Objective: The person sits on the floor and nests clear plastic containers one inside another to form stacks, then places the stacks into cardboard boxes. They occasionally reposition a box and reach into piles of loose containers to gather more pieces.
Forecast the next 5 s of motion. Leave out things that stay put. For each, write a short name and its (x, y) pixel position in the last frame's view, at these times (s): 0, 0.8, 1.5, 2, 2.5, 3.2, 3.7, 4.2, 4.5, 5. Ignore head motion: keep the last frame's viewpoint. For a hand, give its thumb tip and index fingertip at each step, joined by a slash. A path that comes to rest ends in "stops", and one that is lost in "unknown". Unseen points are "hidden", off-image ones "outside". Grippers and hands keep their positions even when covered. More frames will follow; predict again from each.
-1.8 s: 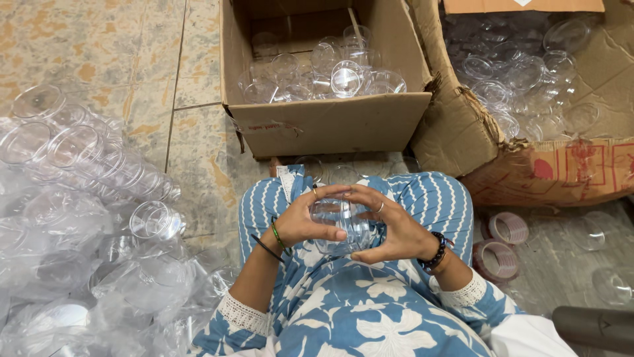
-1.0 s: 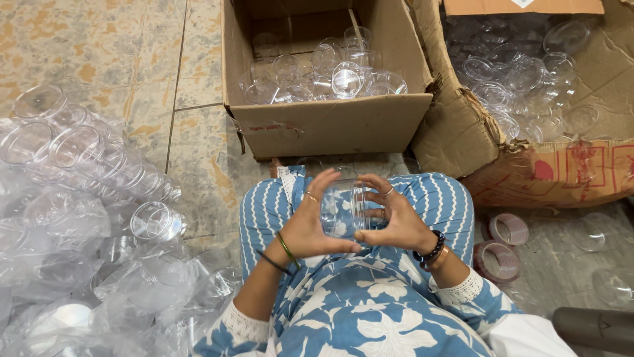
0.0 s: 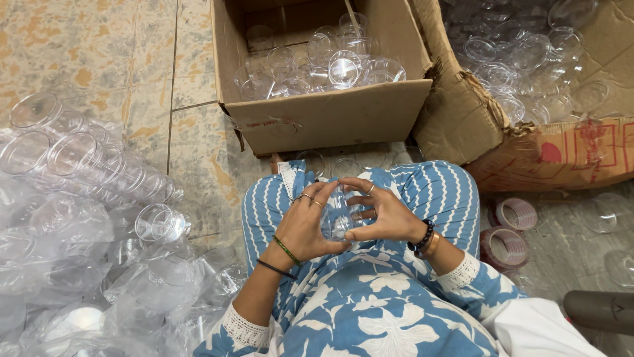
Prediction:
clear plastic container with lid: (336, 212) (298, 192) (290, 185) (229, 184) (146, 211) (138, 205) stops
clear plastic container: hidden hidden hidden hidden hidden hidden hidden (370, 77) (366, 61) (394, 122)
clear plastic container: hidden hidden hidden hidden hidden hidden hidden hidden (366, 73) (363, 118)
clear round plastic lid: hidden hidden hidden hidden hidden (347, 174) (362, 166) (380, 177) (379, 174) (416, 115)
left hand: (345, 247)/(332, 180) (307, 220)/(286, 174) (311, 206)/(280, 165) (232, 189)/(228, 200) (138, 206)/(163, 219) (181, 216)/(196, 226) (355, 76)/(343, 60) (365, 73)/(351, 65) (352, 55)/(345, 51) (351, 122)/(363, 116)
right hand: (351, 237)/(343, 181) (299, 201)/(295, 175) (302, 186)/(299, 171) (302, 195)/(299, 171) (366, 187)/(367, 173) (341, 182)/(348, 157) (363, 170)/(364, 162) (370, 206)/(375, 186) (370, 199)/(376, 179) (416, 126)/(411, 101)

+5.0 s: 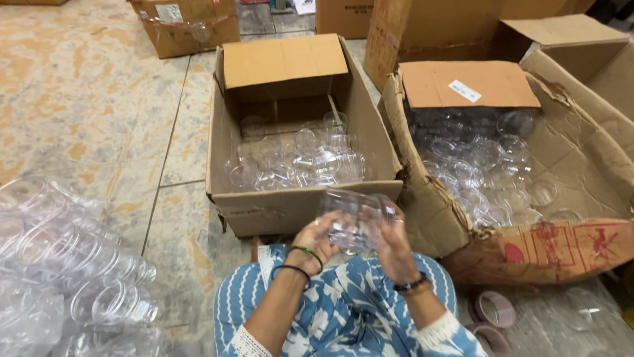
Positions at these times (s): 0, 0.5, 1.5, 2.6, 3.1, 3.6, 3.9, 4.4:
clear plastic container: (369, 221) (362, 224) hidden (335, 295) (337, 314) (336, 324) (334, 331) (331, 323)
clear plastic container: (340, 216) (332, 223) hidden (315, 298) (318, 324) (318, 343) (322, 350) (320, 339)
clear round plastic lid: (388, 218) (380, 227) hidden (350, 302) (352, 327) (350, 347) (346, 354) (345, 341)
left hand: (329, 218)/(341, 211) (324, 222)/(335, 215) (276, 312)/(281, 304) (329, 324)/(312, 266) (330, 349)/(322, 291) outside/(323, 306) outside/(323, 309) outside/(322, 301)
right hand: (388, 231)/(384, 203) (369, 241)/(370, 195) (386, 306)/(380, 280) (331, 337)/(339, 274) outside/(340, 293) outside/(339, 311) outside/(343, 315) outside/(336, 302)

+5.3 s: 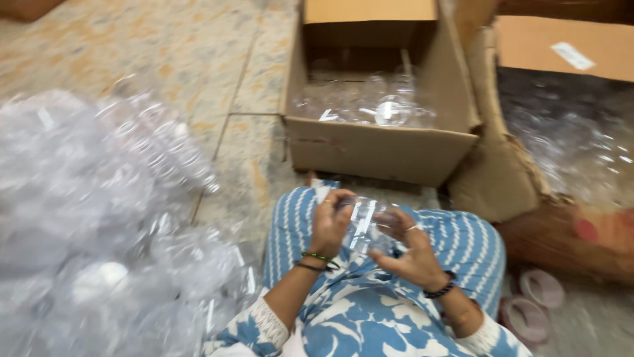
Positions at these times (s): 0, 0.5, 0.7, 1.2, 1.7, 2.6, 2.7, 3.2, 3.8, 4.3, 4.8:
clear plastic container: (355, 220) (266, 180) (229, 190) (229, 207) stops
clear plastic container: (380, 228) (369, 225) (373, 226) (389, 226) (399, 220) (343, 215) (343, 214) (372, 223) (372, 237) (374, 244) (360, 239)
clear round plastic lid: hidden hidden hidden (399, 197) (399, 197) (390, 196) (390, 192) (390, 221) (394, 240) (397, 247) (414, 222)
left hand: (352, 205)/(352, 195) (280, 194)/(249, 184) (252, 192)/(227, 186) (247, 215)/(227, 211) (359, 219)/(360, 229) (318, 206)/(341, 198) (323, 202)/(341, 191) (352, 201)/(369, 197) (353, 215)/(365, 200) (364, 230)/(367, 206) (337, 206)/(358, 205)
right hand: (371, 256)/(388, 205) (356, 238)/(361, 193) (365, 239)/(366, 206) (387, 235)/(398, 207) (382, 233)/(412, 196) (381, 203)/(386, 198) (385, 198)/(391, 195) (392, 235)/(397, 205) (376, 272)/(395, 214) (384, 278)/(400, 218) (423, 229)/(417, 220)

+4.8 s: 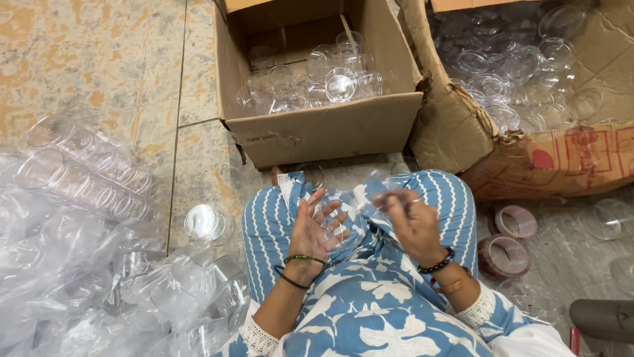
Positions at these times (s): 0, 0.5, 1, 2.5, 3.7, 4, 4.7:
clear plastic container: (332, 225) (338, 226) (339, 226) (162, 213) hidden hidden hidden
clear round plastic lid: (376, 196) (356, 220) (359, 223) hidden hidden hidden hidden
open brown cardboard box: (317, 81) (317, 81) (317, 81) (317, 81) (316, 76) (313, 76) (311, 93)
clear round plastic lid: (312, 176) (312, 176) (312, 176) hidden (306, 174) (312, 178) (354, 197)
left hand: (299, 200)/(322, 192) (311, 204)/(333, 195) (313, 207)/(328, 192) (136, 206)/(151, 199) (304, 130)/(288, 100) stops
right hand: (387, 201)/(382, 193) (359, 239)/(360, 206) (354, 259)/(355, 198) (371, 194)/(375, 175) (303, 175)/(311, 157) (311, 182)/(320, 173) (367, 184)/(363, 169)

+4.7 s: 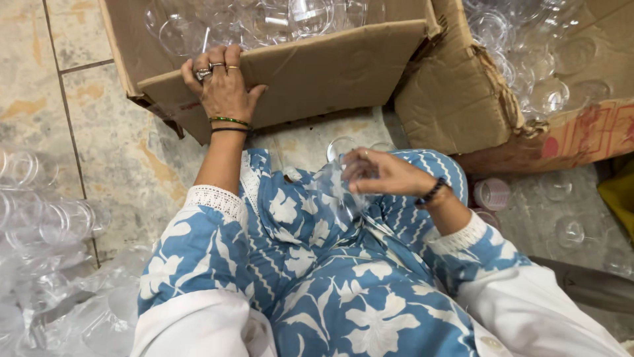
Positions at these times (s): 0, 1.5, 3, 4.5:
open brown cardboard box: (272, 40) (269, 23) (287, 14) (294, 36)
clear round plastic lid: (337, 188) (338, 234) (338, 234) hidden
clear round plastic lid: (343, 152) (367, 145) (332, 237) hidden
left hand: (263, 90)/(236, 49) (263, 96)/(236, 56) (281, 158)/(256, 143) (347, 213)/(295, 160)
right hand: (354, 175)/(347, 152) (370, 157)/(368, 149) (370, 153)/(379, 136) (380, 187)/(377, 156)

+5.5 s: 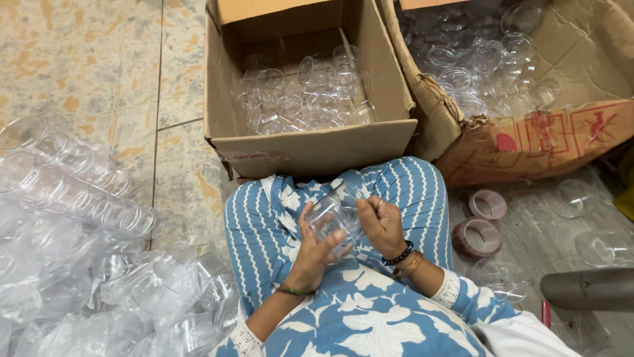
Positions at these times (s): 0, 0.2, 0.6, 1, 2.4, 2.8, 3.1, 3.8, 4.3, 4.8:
clear plastic container: (330, 225) (333, 215) (319, 229) (258, 217) (314, 220) (308, 223) (314, 209) (228, 198) (110, 209) (93, 207)
clear round plastic lid: (351, 196) (350, 193) (408, 172) (369, 199) hidden hidden hidden hidden hidden hidden
left hand: (342, 239)/(312, 203) (355, 239)/(313, 198) (325, 252)/(300, 210) (228, 209)/(258, 196) (286, 204)/(309, 193) (291, 209)/(302, 196) (302, 212)/(291, 196) (268, 212)/(219, 197) (135, 202)/(86, 208) (239, 217)/(208, 207)
right hand: (362, 202)/(361, 215) (364, 192)/(360, 205) (434, 144)/(433, 166) (334, 214)/(336, 196) (330, 251)/(332, 191) (328, 254)/(320, 192) (325, 233)/(326, 179) (319, 202)/(313, 184) (350, 200)/(351, 181) (374, 199)/(376, 186)

